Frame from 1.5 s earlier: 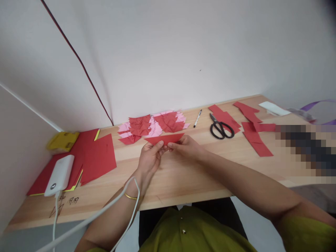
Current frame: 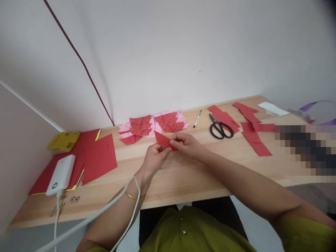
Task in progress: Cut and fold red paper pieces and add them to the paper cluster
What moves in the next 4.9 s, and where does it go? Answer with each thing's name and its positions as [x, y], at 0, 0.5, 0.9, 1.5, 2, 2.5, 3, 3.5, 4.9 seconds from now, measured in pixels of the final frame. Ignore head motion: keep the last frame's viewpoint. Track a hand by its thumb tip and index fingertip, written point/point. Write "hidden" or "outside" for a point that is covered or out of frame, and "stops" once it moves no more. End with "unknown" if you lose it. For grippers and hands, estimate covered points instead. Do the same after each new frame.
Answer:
left hand: [172, 149]/[170, 150] [166, 143]/[168, 143] [163, 140]/[169, 143] [170, 147]/[169, 147] [167, 143]/[165, 146] [167, 144]/[166, 143] [170, 146]/[170, 143] stops

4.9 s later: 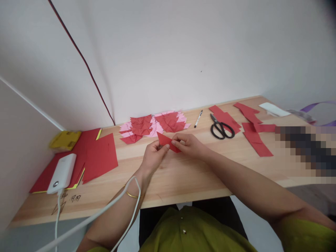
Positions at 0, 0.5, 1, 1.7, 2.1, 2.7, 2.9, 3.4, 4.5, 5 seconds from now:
folded red paper piece: [168, 143] [167, 140] [166, 141] [166, 140] [165, 138] [166, 140] [165, 139] [165, 139] [166, 136] [165, 139]
left hand: [170, 145]/[170, 143] [173, 148]/[172, 150] [173, 148]/[173, 148] [165, 141]/[162, 141] [164, 141]/[161, 140] [168, 143]/[168, 144] [167, 142]/[168, 143] [165, 141]/[167, 142] [162, 138]/[160, 143] [168, 144]/[167, 142]
right hand: [173, 142]/[173, 147] [172, 142]/[172, 146] [172, 143]/[172, 147] [172, 146]/[171, 140] [172, 142]/[170, 137] [171, 143]/[168, 148] [170, 144]/[168, 148] [170, 142]/[168, 148] [172, 137]/[174, 142] [170, 144]/[167, 145]

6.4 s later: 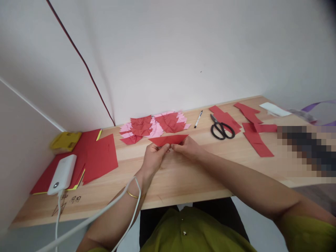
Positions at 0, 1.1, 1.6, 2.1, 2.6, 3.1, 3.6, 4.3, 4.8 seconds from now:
left hand: [170, 145]/[169, 144] [169, 145]/[169, 144] [167, 146]/[168, 147] [161, 145]/[160, 148] [167, 143]/[166, 142] [167, 143]/[166, 145] [164, 142]/[163, 142] [164, 140]/[166, 139] [163, 139]/[164, 138]
right hand: [172, 146]/[169, 147] [170, 145]/[168, 148] [170, 145]/[168, 149] [170, 144]/[167, 142] [171, 142]/[173, 147] [171, 145]/[170, 147] [179, 135]/[179, 137] [173, 146]/[173, 147] [171, 145]/[170, 141]

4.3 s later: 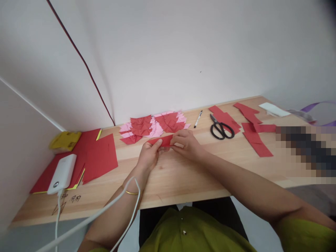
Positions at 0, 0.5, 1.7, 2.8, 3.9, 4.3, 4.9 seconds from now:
folded red paper piece: [164, 141] [164, 140] [170, 142] [172, 143] [170, 142] [170, 145] [168, 140]
left hand: [164, 139]/[166, 139] [162, 138]/[163, 138] [167, 144]/[166, 145] [166, 146]/[168, 147] [162, 142]/[163, 138] [167, 145]/[170, 145] [160, 141]/[162, 142]
right hand: [172, 145]/[172, 147] [171, 145]/[170, 141] [171, 143]/[175, 146] [180, 141]/[178, 141] [177, 138]/[178, 141] [174, 144]/[173, 145] [176, 139]/[173, 137]

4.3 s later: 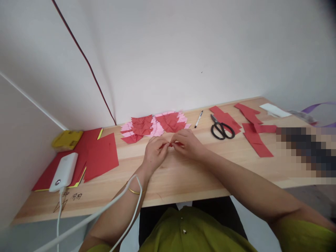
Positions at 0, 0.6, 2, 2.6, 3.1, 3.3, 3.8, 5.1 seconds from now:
folded red paper piece: [171, 144] [168, 139] [166, 143] [163, 135] [162, 137] [161, 137] [163, 132] [160, 133]
left hand: [168, 145]/[171, 144] [161, 140]/[163, 141] [164, 140]/[164, 140] [165, 132]/[163, 136] [162, 133]/[161, 137] [161, 133]/[162, 136] [158, 131]/[159, 131] [160, 132]/[157, 130]
right hand: [174, 143]/[173, 144] [176, 139]/[174, 137] [168, 142]/[169, 141] [165, 130]/[169, 132] [164, 131]/[168, 133] [164, 131]/[168, 133] [167, 129]/[168, 128] [168, 128]/[168, 128]

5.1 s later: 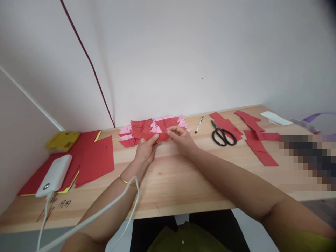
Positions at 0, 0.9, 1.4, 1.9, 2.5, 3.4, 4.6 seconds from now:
left hand: [160, 135]/[156, 134] [160, 135]/[157, 136] [158, 133]/[152, 140] [156, 134]/[157, 135] [161, 139]/[160, 138] [162, 140]/[159, 135] [164, 142]/[162, 136]
right hand: [168, 132]/[168, 132] [163, 138]/[165, 140] [163, 137]/[165, 141] [164, 138]/[167, 139] [162, 142]/[163, 138] [163, 144]/[163, 141] [163, 141]/[168, 139]

